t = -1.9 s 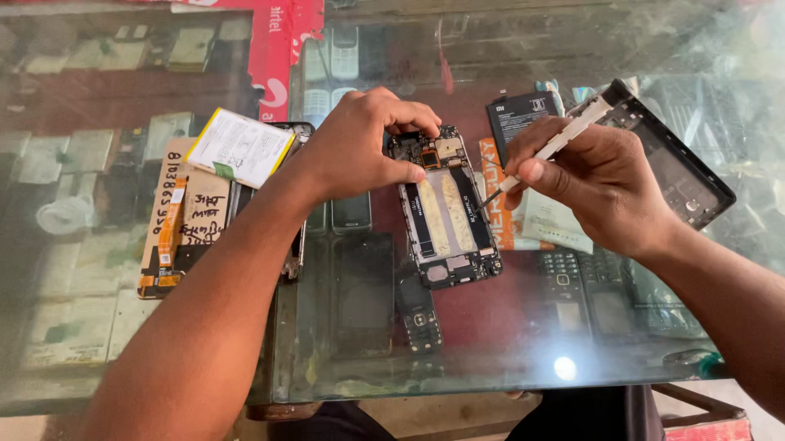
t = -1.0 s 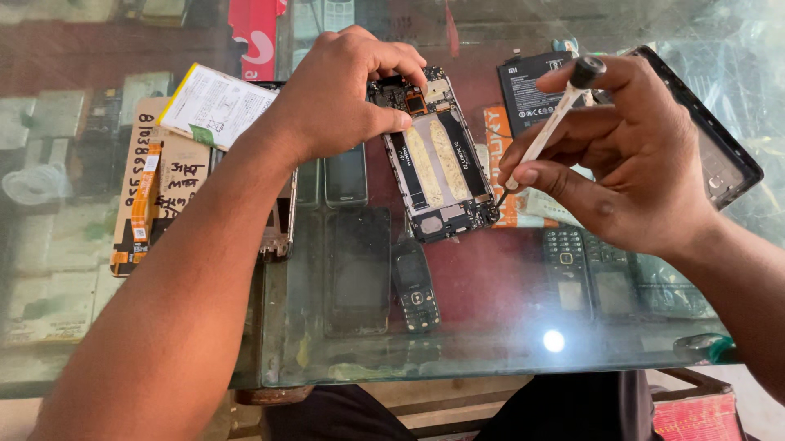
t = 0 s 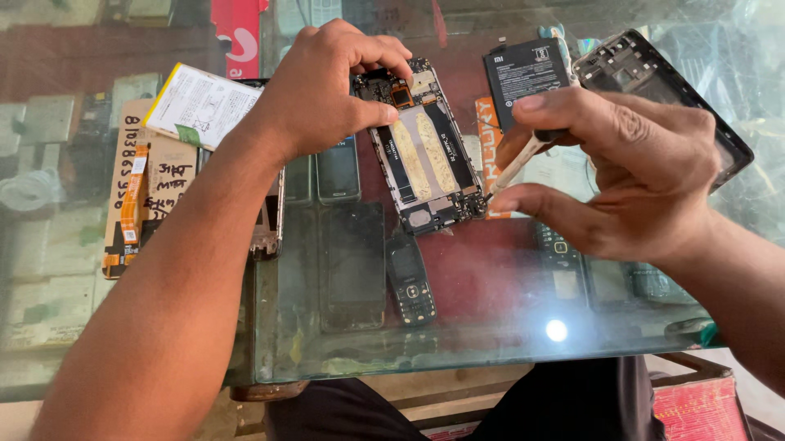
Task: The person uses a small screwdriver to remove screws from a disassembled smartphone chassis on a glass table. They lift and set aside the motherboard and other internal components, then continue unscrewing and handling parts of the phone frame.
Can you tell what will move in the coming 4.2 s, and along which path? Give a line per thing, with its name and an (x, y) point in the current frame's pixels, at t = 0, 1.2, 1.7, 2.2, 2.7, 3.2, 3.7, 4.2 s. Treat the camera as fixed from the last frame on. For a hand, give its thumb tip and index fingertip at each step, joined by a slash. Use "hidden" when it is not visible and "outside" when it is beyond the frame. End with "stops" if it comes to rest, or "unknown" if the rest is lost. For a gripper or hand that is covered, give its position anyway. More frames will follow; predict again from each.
small white screwdriver with black cap: (518, 162) (531, 135) (525, 153) (538, 148) (529, 149) (526, 157) (535, 144) (530, 141)
right hand: (495, 195)/(530, 91) (518, 145)/(543, 61) (515, 168)/(549, 92) (522, 173)/(575, 74) (507, 165)/(540, 90) (506, 192)/(532, 93) (517, 165)/(540, 69) (506, 174)/(533, 57)

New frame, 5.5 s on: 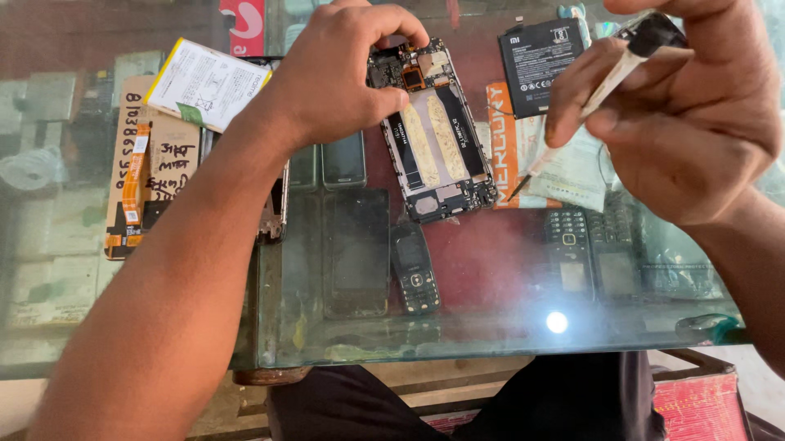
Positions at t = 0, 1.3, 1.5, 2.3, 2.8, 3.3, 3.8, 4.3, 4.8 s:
small white screwdriver with black cap: (589, 108) (583, 82) (544, 123) (540, 128) (544, 138) (541, 131) (544, 135) (566, 104) (681, 79)
open smartphone chassis with circuit boards: (430, 131) (417, 131) (417, 129) (416, 130) (416, 129) (416, 129) (414, 129) (411, 130) (418, 122)
left hand: (397, 98)/(409, 49) (457, 191)/(473, 176) (457, 198)/(470, 185) (457, 200)/(477, 189) (455, 201)/(475, 190) (454, 199)/(474, 190) (455, 197)/(476, 188) (457, 195)/(474, 190) (477, 187)/(486, 189)
right hand: (610, 114)/outside (593, 94)/outside (536, 137)/(621, 33) (531, 138)/(610, 44) (529, 160)/(611, 62) (523, 151)/(592, 59) (523, 153)/(563, 54) (554, 122)/(582, 31) outside

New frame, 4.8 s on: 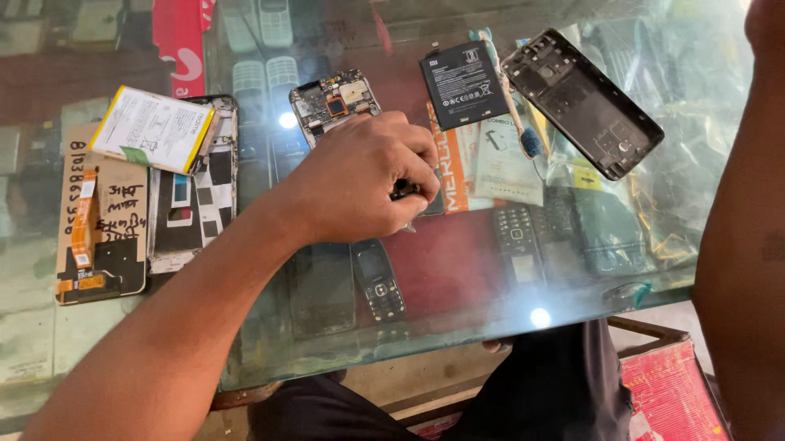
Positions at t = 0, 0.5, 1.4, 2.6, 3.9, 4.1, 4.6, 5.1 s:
small white screwdriver with black cap: (581, 89) (650, 68) hidden (426, 101) (455, 112) stops
open smartphone chassis with circuit boards: (356, 147) (365, 153) (360, 164) (382, 147) stops
left hand: (417, 201)/(426, 202) (444, 192)/(438, 183) (323, 76)/(324, 57) (366, 194)/(375, 77) (363, 194)/(373, 83) (364, 193)/(374, 81) (362, 193)/(373, 82) (360, 198)/(373, 82)
right hand: outside (614, 57)/(586, 38) unknown

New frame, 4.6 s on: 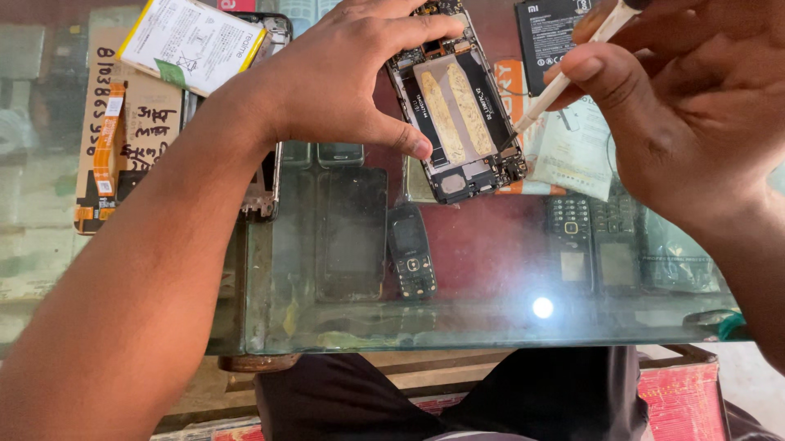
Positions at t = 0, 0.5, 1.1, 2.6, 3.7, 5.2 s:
right hand: (585, 82)/(637, 29) (584, 79)/outside (556, 93)/outside (557, 81)/outside (556, 90)/outside (530, 126)/outside

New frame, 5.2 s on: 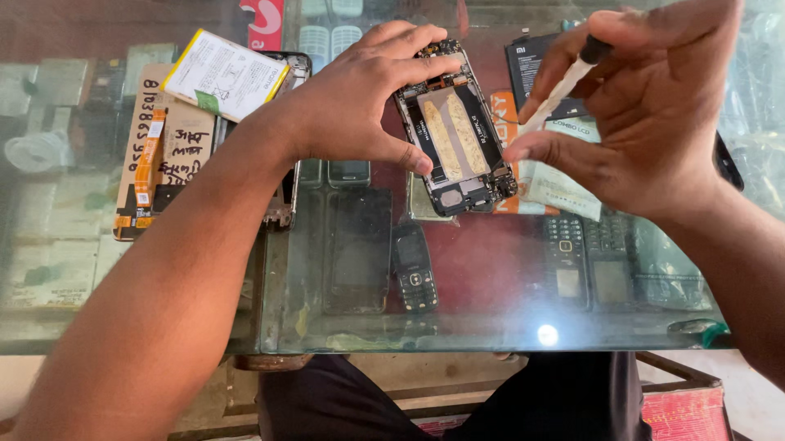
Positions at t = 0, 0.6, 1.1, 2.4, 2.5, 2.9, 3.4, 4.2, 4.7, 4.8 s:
small white screwdriver with black cap: (552, 100) (539, 109) (539, 108) (538, 120) (545, 114) (540, 117) (534, 113) (545, 103) (524, 105) (525, 101)
open smartphone chassis with circuit boards: (451, 129) (452, 129) (451, 129) (453, 128) (453, 129) (452, 128) (453, 128) (452, 129) (432, 133) (436, 129)
right hand: (522, 146)/(591, 28) (515, 152)/(582, 43) (518, 142)/(583, 34) (517, 163)/(580, 60) (526, 143)/(583, 46) (529, 133)/(565, 37) (517, 146)/(559, 30) (524, 128)/(570, 17) (492, 141)/(535, 21) (497, 140)/(535, 36)

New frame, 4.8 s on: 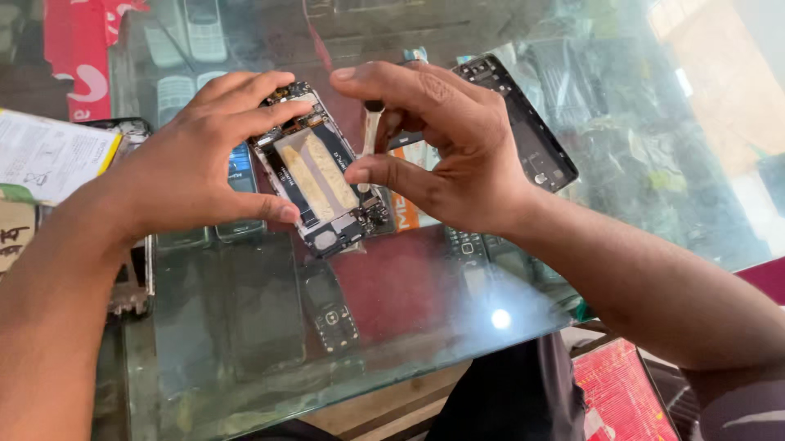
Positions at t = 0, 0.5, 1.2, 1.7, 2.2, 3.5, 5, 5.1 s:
small white screwdriver with black cap: (370, 141) (386, 145) (426, 90) (444, 67) (460, 45) (401, 111) stops
open smartphone chassis with circuit boards: (315, 169) (330, 168) stops
left hand: (295, 225)/(310, 104) (308, 225)/(321, 105) (326, 194)/(336, 126) (376, 205)/(373, 201) (380, 201)/(377, 188) (367, 220)/(373, 204) stops
right hand: (359, 178)/(358, 85) (379, 160)/(378, 69) (444, 90)/(461, 24) (469, 60)/(482, 46) (488, 41)/(497, 34) (395, 123)/(404, 40) (389, 149)/(377, 45) (394, 142)/(388, 31)

